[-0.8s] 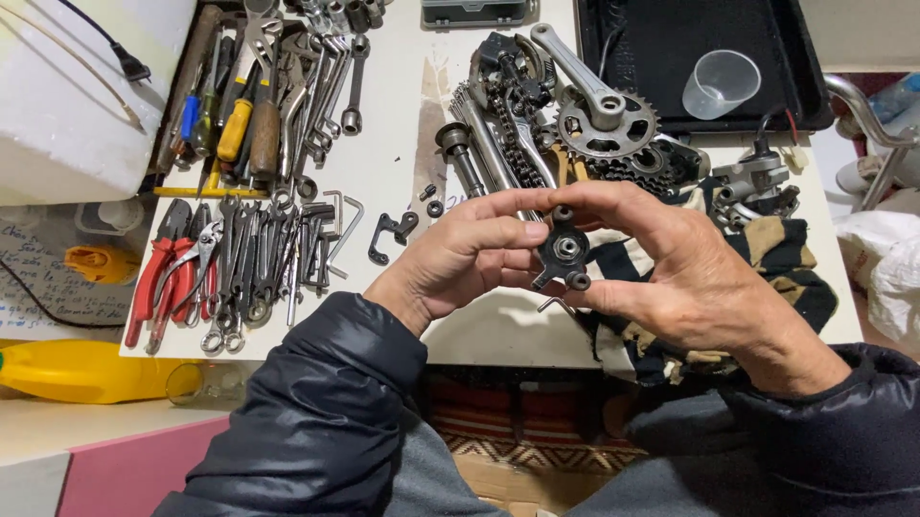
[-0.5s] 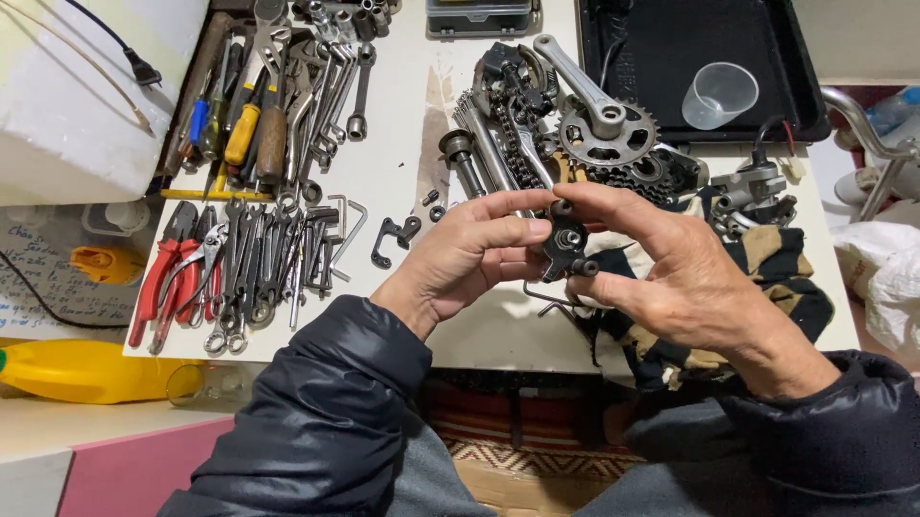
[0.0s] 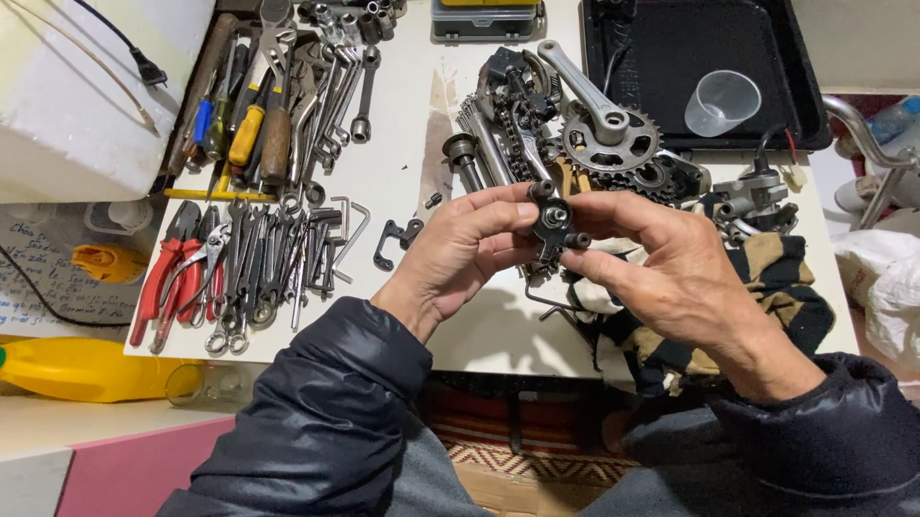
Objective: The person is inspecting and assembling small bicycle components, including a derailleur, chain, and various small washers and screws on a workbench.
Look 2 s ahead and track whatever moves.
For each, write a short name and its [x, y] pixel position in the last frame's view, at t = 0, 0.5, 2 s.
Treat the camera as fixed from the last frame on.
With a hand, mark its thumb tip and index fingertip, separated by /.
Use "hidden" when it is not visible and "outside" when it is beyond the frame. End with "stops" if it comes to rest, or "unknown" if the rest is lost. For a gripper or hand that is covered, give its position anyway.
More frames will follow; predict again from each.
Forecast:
small black brake caliper: [553, 225] [526, 224] hidden
left hand: [522, 213]/[535, 191] [494, 213]/[507, 188] [472, 289]/[488, 235]
right hand: [577, 264]/[561, 209] [544, 260]/[533, 205] [499, 288]/[503, 287]

